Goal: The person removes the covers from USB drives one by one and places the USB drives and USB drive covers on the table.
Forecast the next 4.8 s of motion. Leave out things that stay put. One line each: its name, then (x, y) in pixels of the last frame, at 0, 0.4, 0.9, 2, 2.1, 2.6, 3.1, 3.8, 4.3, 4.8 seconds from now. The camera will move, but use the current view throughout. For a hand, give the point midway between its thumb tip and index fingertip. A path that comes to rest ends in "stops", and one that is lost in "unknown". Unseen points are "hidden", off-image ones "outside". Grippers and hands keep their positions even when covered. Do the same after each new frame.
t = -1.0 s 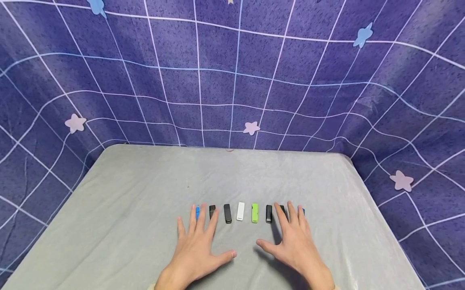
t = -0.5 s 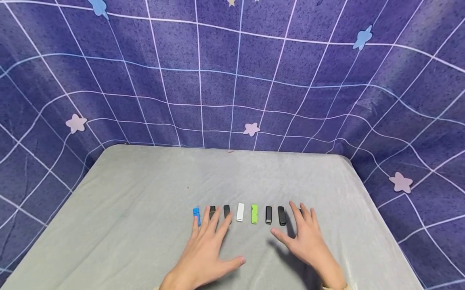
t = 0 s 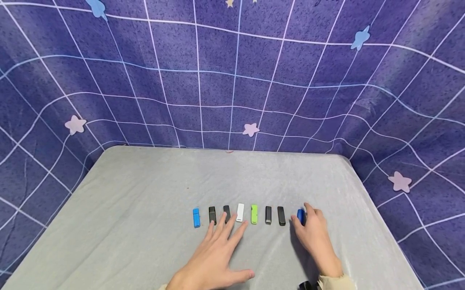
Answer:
dark blue USB drive: (301, 216) (300, 216) (302, 218) (276, 225) (270, 226) (250, 228) (246, 232) (244, 237) (246, 242) (243, 240)
dark blue USB cap: (300, 211) (300, 211) (298, 213) (267, 222) (261, 223) (241, 228) (236, 233) (236, 236) (239, 243) (236, 239)
left hand: (246, 245) (255, 250) (263, 252) (248, 228) (245, 227) (235, 227) (238, 237) (230, 247) (229, 252) (232, 249)
right hand: (295, 209) (294, 213) (297, 218) (265, 227) (260, 228) (241, 231) (236, 235) (234, 243) (240, 248) (232, 245)

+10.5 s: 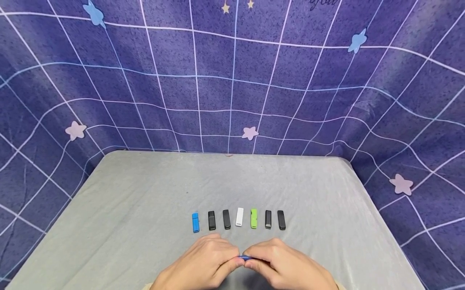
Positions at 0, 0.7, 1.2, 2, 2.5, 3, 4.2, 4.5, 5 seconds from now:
dark blue USB drive: (247, 258) (247, 259) (254, 254) (248, 254) (243, 258) (241, 260) (249, 237) stops
dark blue USB cap: (240, 257) (241, 258) (243, 252) (240, 256) (238, 259) (236, 260) (241, 235) stops
left hand: (229, 265) (228, 266) (232, 261) (231, 263) (228, 269) (223, 268) (230, 245) stops
right hand: (241, 268) (240, 268) (244, 264) (244, 265) (243, 269) (243, 270) (237, 251) (238, 247) (244, 248)

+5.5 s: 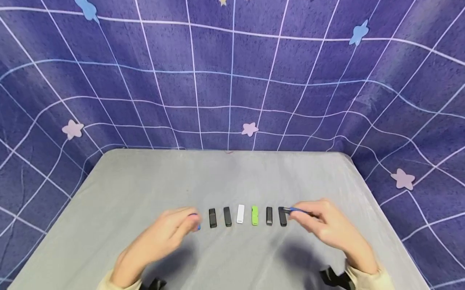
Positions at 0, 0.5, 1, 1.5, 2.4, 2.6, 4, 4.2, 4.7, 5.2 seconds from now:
dark blue USB drive: (294, 210) (284, 203) (292, 186) (297, 179) (299, 178) (301, 178) (295, 186) stops
dark blue USB cap: (193, 214) (212, 219) (218, 221) (231, 208) (253, 183) (262, 180) (281, 184) (283, 185) (288, 186) (290, 187)
left hand: (195, 226) (212, 221) (219, 223) (230, 209) (252, 183) (259, 179) (277, 184) (278, 186) (281, 187) (282, 187)
right hand: (286, 221) (278, 205) (285, 190) (292, 182) (294, 180) (295, 180) (289, 189) (289, 191) stops

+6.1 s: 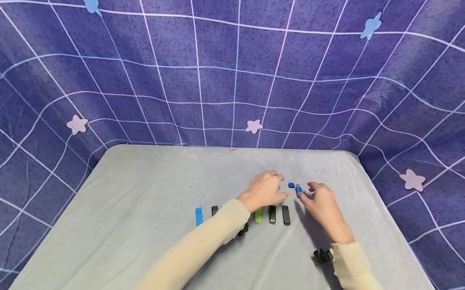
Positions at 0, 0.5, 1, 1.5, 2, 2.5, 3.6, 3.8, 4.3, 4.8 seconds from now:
black USB drive: (286, 215) (286, 215) (286, 215) (285, 213) (286, 214) (286, 214) (286, 220) (278, 223) (259, 227) (250, 229)
left hand: (280, 187) (264, 194) (245, 210) (231, 222) (225, 230) (224, 232) (230, 222) (237, 222) (242, 226) (243, 228)
right hand: (299, 189) (295, 194) (285, 205) (281, 212) (280, 215) (281, 218) (279, 222) (271, 225) (254, 228) (246, 230)

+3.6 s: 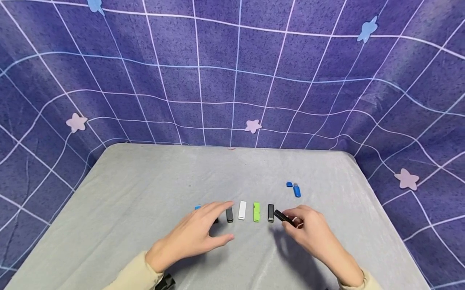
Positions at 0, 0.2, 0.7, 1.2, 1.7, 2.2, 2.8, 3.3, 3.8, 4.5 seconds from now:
black USB drive: (284, 217) (276, 220) (258, 224) (250, 226) (245, 225) (247, 224) (247, 224) (247, 230) (249, 230) (251, 236)
left hand: (229, 220) (236, 219) (242, 223) (242, 225) (241, 229) (238, 232) (233, 233) (229, 238) (229, 237) (233, 242)
right hand: (277, 220) (270, 222) (253, 225) (245, 227) (242, 226) (242, 225) (236, 228) (236, 234) (237, 235) (243, 244)

